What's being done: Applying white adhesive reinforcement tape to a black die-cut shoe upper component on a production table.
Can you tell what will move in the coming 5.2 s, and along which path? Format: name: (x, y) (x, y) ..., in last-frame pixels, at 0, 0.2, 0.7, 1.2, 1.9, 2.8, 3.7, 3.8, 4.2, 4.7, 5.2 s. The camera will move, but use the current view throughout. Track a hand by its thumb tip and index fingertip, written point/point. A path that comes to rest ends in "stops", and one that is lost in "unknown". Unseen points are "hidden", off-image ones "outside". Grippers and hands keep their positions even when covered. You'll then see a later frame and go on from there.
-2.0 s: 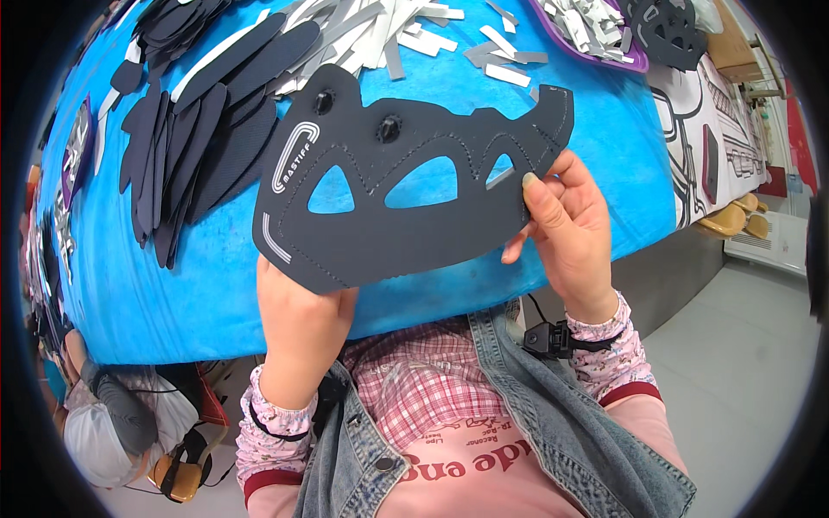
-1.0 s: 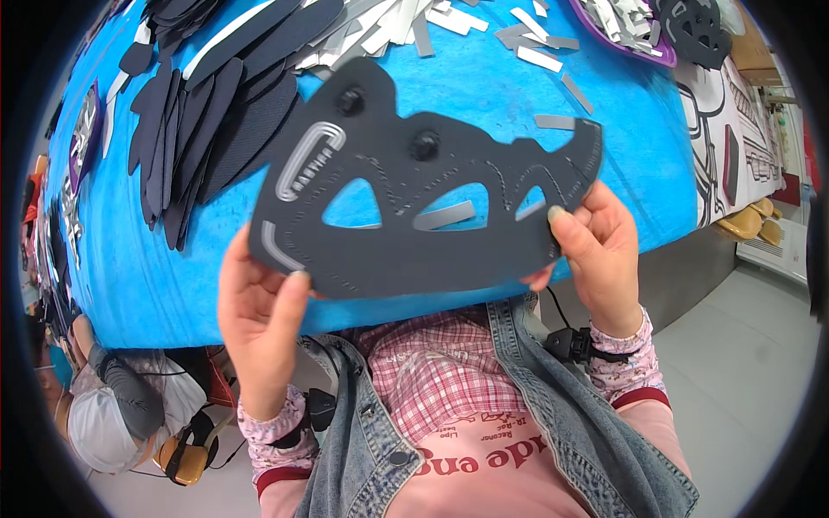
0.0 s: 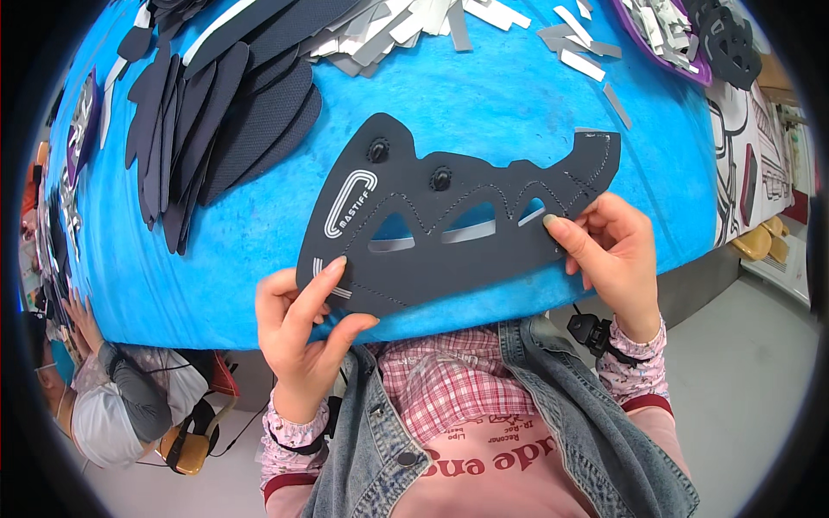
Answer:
right hand: (545, 225)/(566, 236) (545, 228)/(561, 235) (549, 223)/(553, 222) (558, 225)/(562, 224) (555, 225)/(558, 225) (554, 225)/(558, 224) (552, 225)/(558, 224) (553, 225)/(557, 224) (553, 227)/(557, 224) (551, 226)/(558, 228) (546, 224)/(561, 231)

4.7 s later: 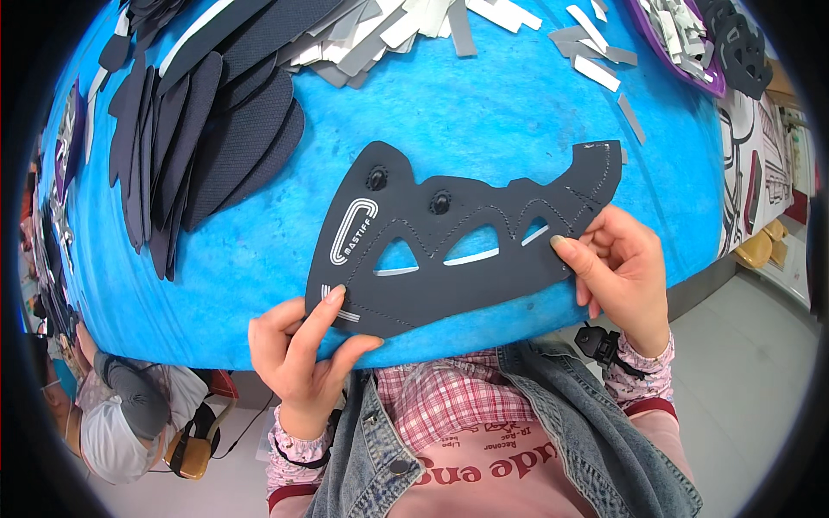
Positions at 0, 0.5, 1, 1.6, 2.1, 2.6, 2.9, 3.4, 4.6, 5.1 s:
black die-cut shoe upper: (449, 272) (447, 270) (444, 268) (439, 260) (440, 251) (437, 237) (434, 235) (440, 201) (449, 173) (350, 203)
oblong white and dark fabric patch: (285, 26) (285, 26) (285, 26) (285, 26) (285, 26) (285, 26) (285, 26) (285, 26) (266, 10) hidden
long white tape strip: (453, 260) (453, 260) (453, 260) (453, 260) (453, 260) (453, 260) (453, 260) hidden hidden (344, 259)
short white tape strip: (535, 236) (535, 236) (535, 236) (535, 236) (535, 236) (535, 236) (535, 236) hidden hidden (227, 140)
left hand: (380, 345)/(333, 291) (380, 345)/(331, 290) (380, 344)/(334, 292) (383, 346)/(342, 296) (352, 315)/(335, 278) (461, 362)/(459, 302) (458, 354)/(458, 292) (478, 342)/(475, 263) (483, 269)/(509, 229) (234, 260)/(271, 226)
right hand: (556, 244)/(562, 246) (551, 242)/(565, 249) (519, 301)/(547, 284) (445, 352)/(414, 283) (435, 356)/(397, 272) (476, 338)/(474, 276) (485, 332)/(480, 269) (578, 238)/(593, 177) outside unknown

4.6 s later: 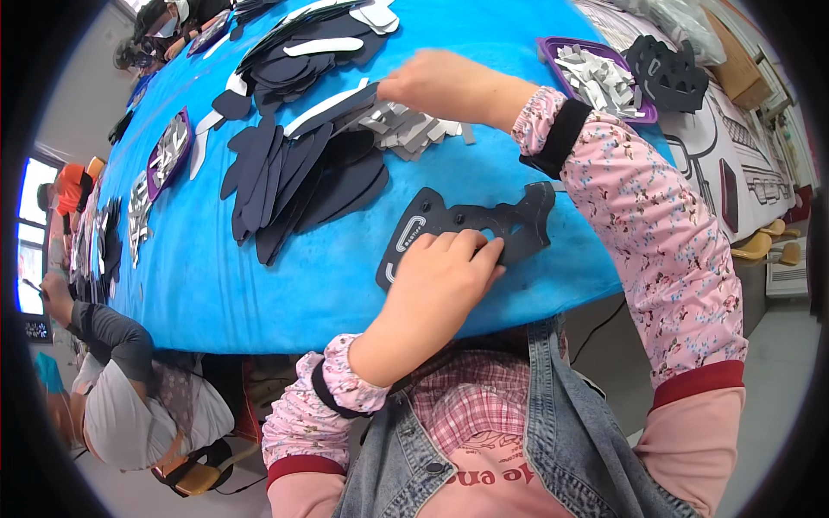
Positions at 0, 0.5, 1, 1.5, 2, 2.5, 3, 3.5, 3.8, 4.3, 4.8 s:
black die-cut shoe upper: (466, 223) (405, 237) (489, 236) stops
oblong white and dark fabric patch: (356, 114) (539, 25) (573, 181) (512, 209) (509, 272) (496, 267) (487, 272) stops
long white tape strip: hidden (401, 255) (505, 276) (505, 276) hidden hidden hidden hidden hidden hidden hidden
short white tape strip: hidden (337, 181) (443, 283) hidden hidden hidden hidden hidden hidden hidden hidden
left hand: (490, 270)/(501, 237) (335, 240)/(359, 231) (465, 306)/(488, 315) (432, 247)/(426, 214) (443, 323)/(442, 266) (434, 309)/(428, 252) (428, 315)/(410, 266) (425, 313)/(409, 266) (428, 309)/(416, 264) (432, 308)/(429, 274) (435, 305)/(431, 275)
right hand: (401, 103)/(397, 96) (560, 18)/(553, 12) (545, 229)/(538, 202) (508, 253)/(506, 216) (566, 288)/(573, 245) (551, 291)/(555, 253) (540, 296)/(544, 255) (540, 291)/(541, 251) (545, 286)/(543, 249) (549, 285)/(550, 250) (550, 290)/(550, 249)

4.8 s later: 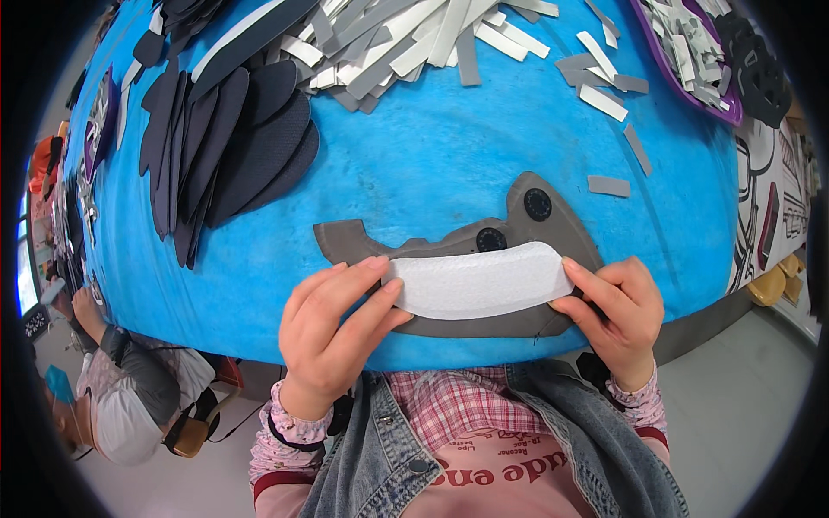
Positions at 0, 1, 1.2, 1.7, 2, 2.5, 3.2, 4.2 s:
oblong white and dark fabric patch: (477, 282) (468, 279) (467, 276) (465, 266) (471, 256) (469, 244) stops
left hand: (401, 310)/(395, 283) (433, 353)/(437, 297) (454, 366)/(448, 292) (446, 354)/(441, 285) (465, 357)/(469, 257) (437, 342)/(434, 256) (364, 310)/(347, 255) (444, 333)/(480, 290)
right hand: (554, 305)/(569, 261) (550, 307)/(562, 266) (551, 306)/(565, 260) (460, 373)/(490, 273) (466, 362)/(496, 268) (473, 353)/(525, 256) (484, 346)/(517, 271) (518, 345)/(594, 277)

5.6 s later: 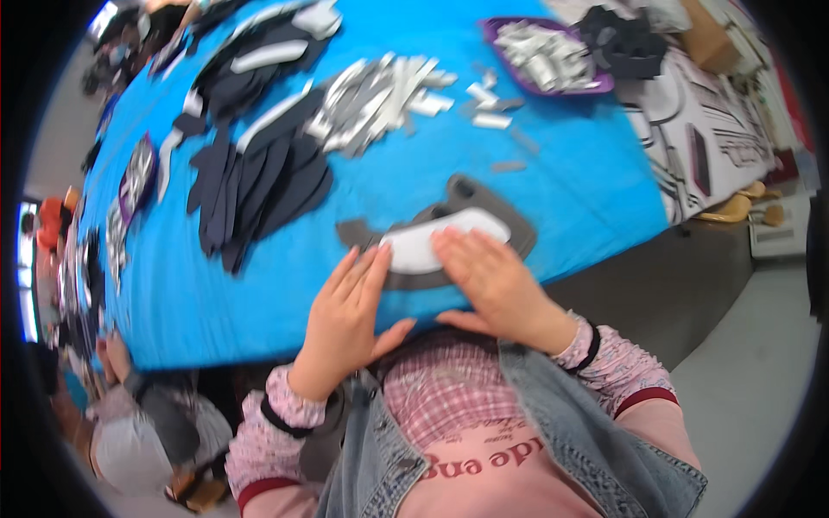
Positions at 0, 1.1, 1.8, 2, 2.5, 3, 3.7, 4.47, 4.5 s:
black die-cut shoe upper: (438, 220) (625, 46) stops
short gray tape strip: (508, 166) (508, 166) (508, 166) (508, 166) (508, 166) (508, 166) (507, 169) (362, 21) (343, 41)
left hand: (402, 320)/(383, 253) (348, 294)/(337, 242) unknown
right hand: (447, 317)/(438, 247) (642, 58)/(633, 97) (654, 58)/(669, 41) (609, 55)/(612, 16) (509, 145)/(498, 70) (522, 175)/(509, 137) (524, 178)/(510, 159) (367, 61)/(355, 24) (365, 71)/(341, 37)

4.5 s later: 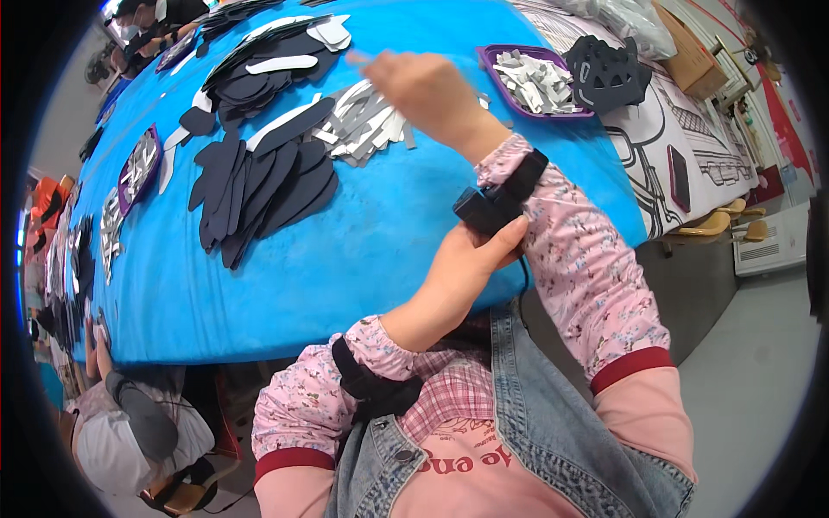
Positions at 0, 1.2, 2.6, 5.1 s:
left hand: (519, 218)/(521, 210) (258, 59)/(236, 13) (377, 451)/(449, 342) (347, 486)/(378, 421)
right hand: (373, 87)/(355, 54) (321, 315)/(349, 296) unknown

